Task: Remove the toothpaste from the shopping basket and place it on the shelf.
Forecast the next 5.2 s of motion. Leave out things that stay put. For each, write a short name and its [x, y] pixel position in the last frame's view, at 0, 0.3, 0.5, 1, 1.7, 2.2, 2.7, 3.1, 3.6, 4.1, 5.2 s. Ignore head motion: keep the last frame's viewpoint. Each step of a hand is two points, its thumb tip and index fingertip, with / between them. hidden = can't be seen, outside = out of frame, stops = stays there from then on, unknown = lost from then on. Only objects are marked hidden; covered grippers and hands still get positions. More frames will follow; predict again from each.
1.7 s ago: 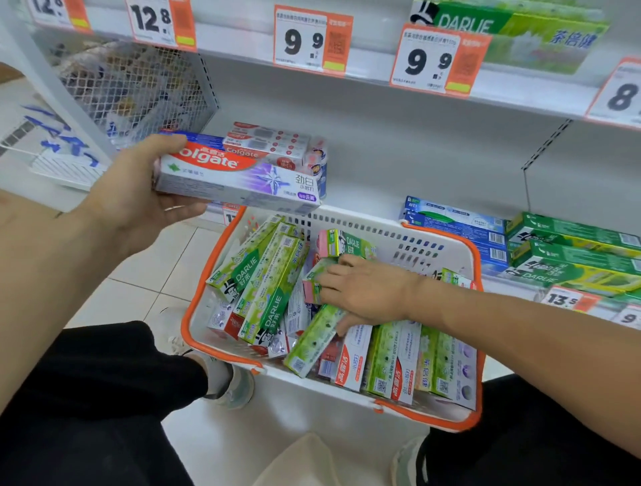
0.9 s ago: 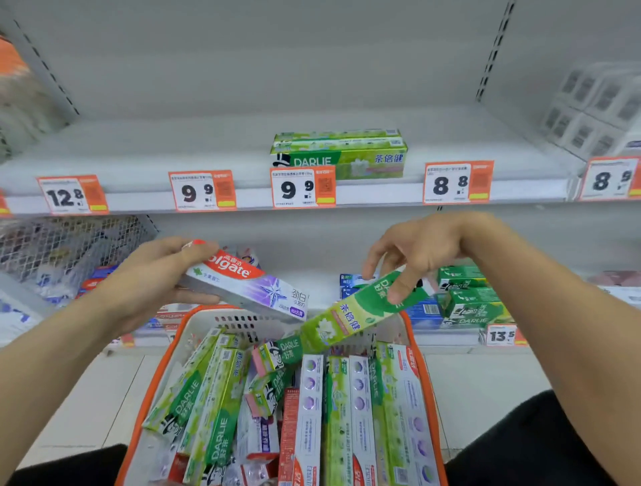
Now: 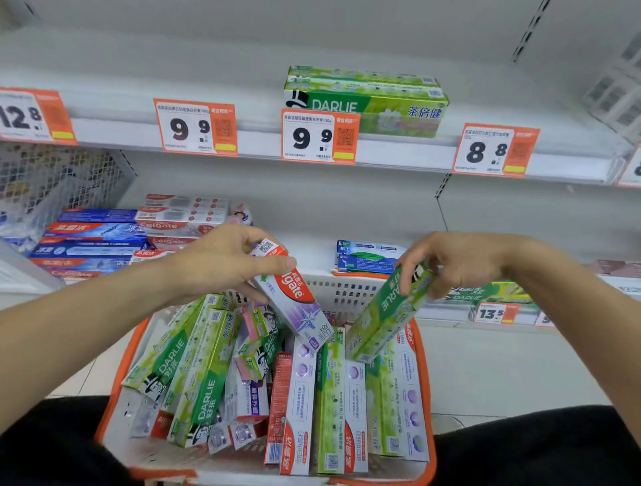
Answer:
purple and red Colgate toothpaste box: [292, 296] [297, 300] [297, 303] [286, 327] [293, 179] [283, 178] [308, 192] [486, 118] [520, 120] [541, 121] [541, 121]
green Darlie toothpaste box: [389, 311] [385, 304] [378, 300] [322, 323] [367, 9] [349, 62] [374, 62] stops
left hand: [294, 266]/[290, 258] [297, 269]/[295, 262] [306, 280]/[302, 249] [304, 286]/[294, 278] [226, 126]/[246, 154] [213, 121]/[235, 148] [238, 125]/[260, 160] [391, 93]/[359, 73] [456, 112]/[406, 68] [469, 116]/[417, 72] [383, 266]/[382, 272]
right hand: [429, 300]/[403, 293] [401, 290]/[389, 259] [398, 292]/[382, 244] [308, 292]/[306, 251] [405, 49]/outside [384, 68]/[373, 55] [324, 186]/[312, 156] [516, 130]/[517, 79] [542, 117]/[532, 91] [519, 148]/[538, 107] [408, 293]/[399, 276]

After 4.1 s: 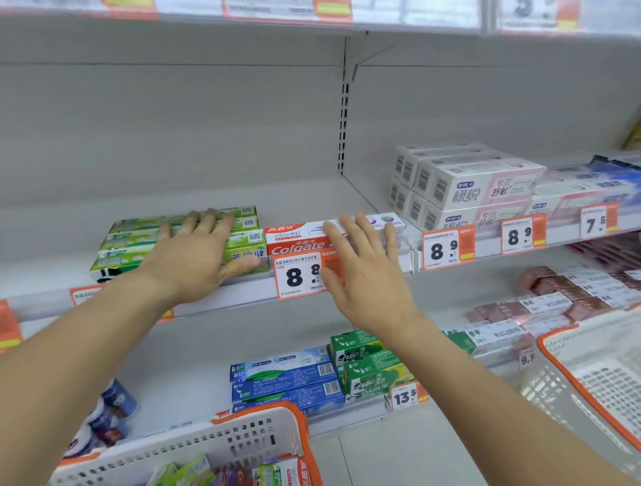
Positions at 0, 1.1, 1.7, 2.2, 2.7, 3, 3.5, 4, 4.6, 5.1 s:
purple and red Colgate toothpaste box: outside outside outside outside outside [201, 472] [238, 380] [343, 146] [320, 216] [305, 231]
left hand: [261, 257]/[230, 214] [217, 431]/[218, 439] outside outside outside/[105, 477] outside [227, 354]/[223, 336] [293, 248]/[240, 183] [280, 253]/[236, 213] [279, 252]/[234, 214]
right hand: [325, 266]/[331, 228] [261, 449]/[258, 423] outside outside outside/[193, 481] [225, 423]/[235, 391] [262, 413]/[254, 356] [366, 173]/[366, 132] [333, 217]/[325, 201] [323, 247]/[314, 207]

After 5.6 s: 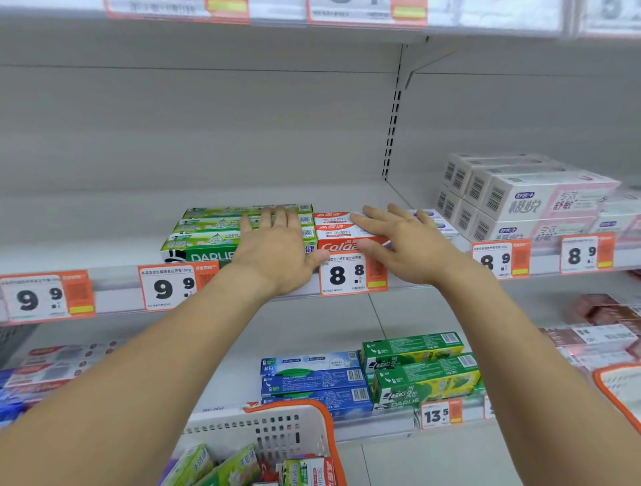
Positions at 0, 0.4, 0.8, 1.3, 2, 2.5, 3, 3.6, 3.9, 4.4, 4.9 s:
purple and red Colgate toothpaste box: outside outside outside outside outside outside [249, 484] outside [279, 461] [363, 393] [369, 180]
green Darlie toothpaste box: outside outside outside outside outside outside outside outside outside [251, 456] [308, 279]
left hand: [327, 248]/[291, 208] [321, 253]/[297, 214] outside outside/[226, 475] outside outside outside outside outside/[213, 483] [275, 376]/[271, 364] [320, 217]/[303, 229]
right hand: [358, 239]/[351, 210] [342, 234]/[339, 211] [282, 476]/[281, 451] outside/[272, 449] outside/[244, 483] outside/[212, 470] [306, 479]/[263, 469] outside/[287, 445] [319, 423]/[311, 410] [397, 417]/[380, 386] [393, 193]/[389, 164]

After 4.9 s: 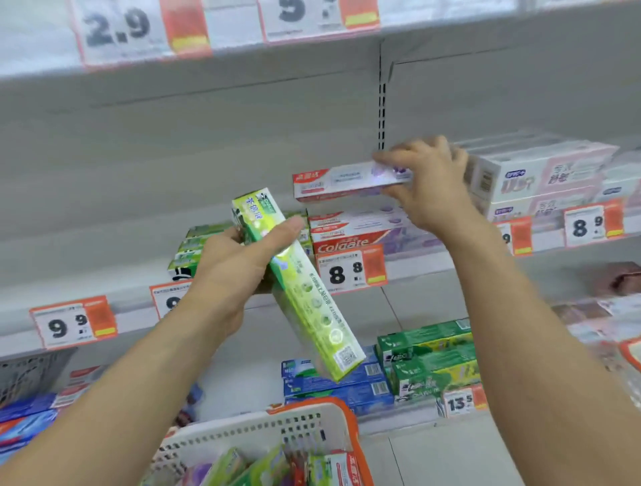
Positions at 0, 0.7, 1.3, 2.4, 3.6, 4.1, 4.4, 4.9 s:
purple and red Colgate toothpaste box: [356, 179] [367, 204] hidden [359, 203] stops
green Darlie toothpaste box: [299, 284] [307, 275] [283, 212] [255, 208] stops
left hand: [305, 223]/[293, 236] [307, 213]/[306, 229] [229, 173]/[226, 185] [214, 225]/[209, 224] outside outside outside outside/[168, 440]
right hand: [381, 189]/[373, 161] [393, 191]/[383, 193] [323, 227]/[322, 197] [280, 199]/[277, 187] [264, 471]/[255, 464] outside/[305, 453] outside [265, 483]/[258, 434]

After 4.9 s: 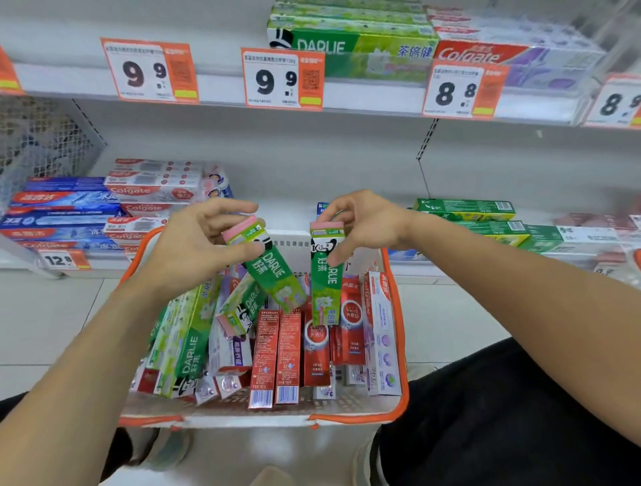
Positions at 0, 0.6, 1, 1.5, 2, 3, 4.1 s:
green Darlie toothpaste box: [327, 273] [308, 314] [302, 254] [347, 17] outside outside hidden
green Darlie toothpaste box: [266, 266] [281, 331] [279, 289] [250, 95] [236, 52] outside outside
left hand: [261, 252]/[258, 210] [299, 292]/[280, 265] [282, 231]/[259, 214] [175, 8]/[185, 53] outside/[164, 39] outside outside
right hand: [334, 264]/[325, 233] [297, 294]/[291, 264] [317, 288]/[309, 269] [386, 67]/[395, 14] outside outside outside

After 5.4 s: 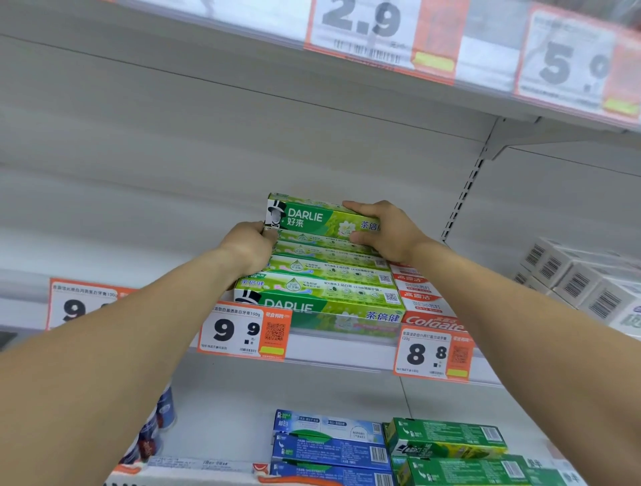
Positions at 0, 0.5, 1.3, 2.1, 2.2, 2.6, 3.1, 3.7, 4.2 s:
green Darlie toothpaste box: outside outside outside outside outside outside outside outside [434, 320]
left hand: [274, 225]/[275, 229] [214, 193]/[222, 209] outside outside outside outside outside outside outside/[183, 425]
right hand: [350, 235]/[342, 203] [373, 236]/[364, 204] outside outside outside outside outside outside [547, 334]/[521, 295]

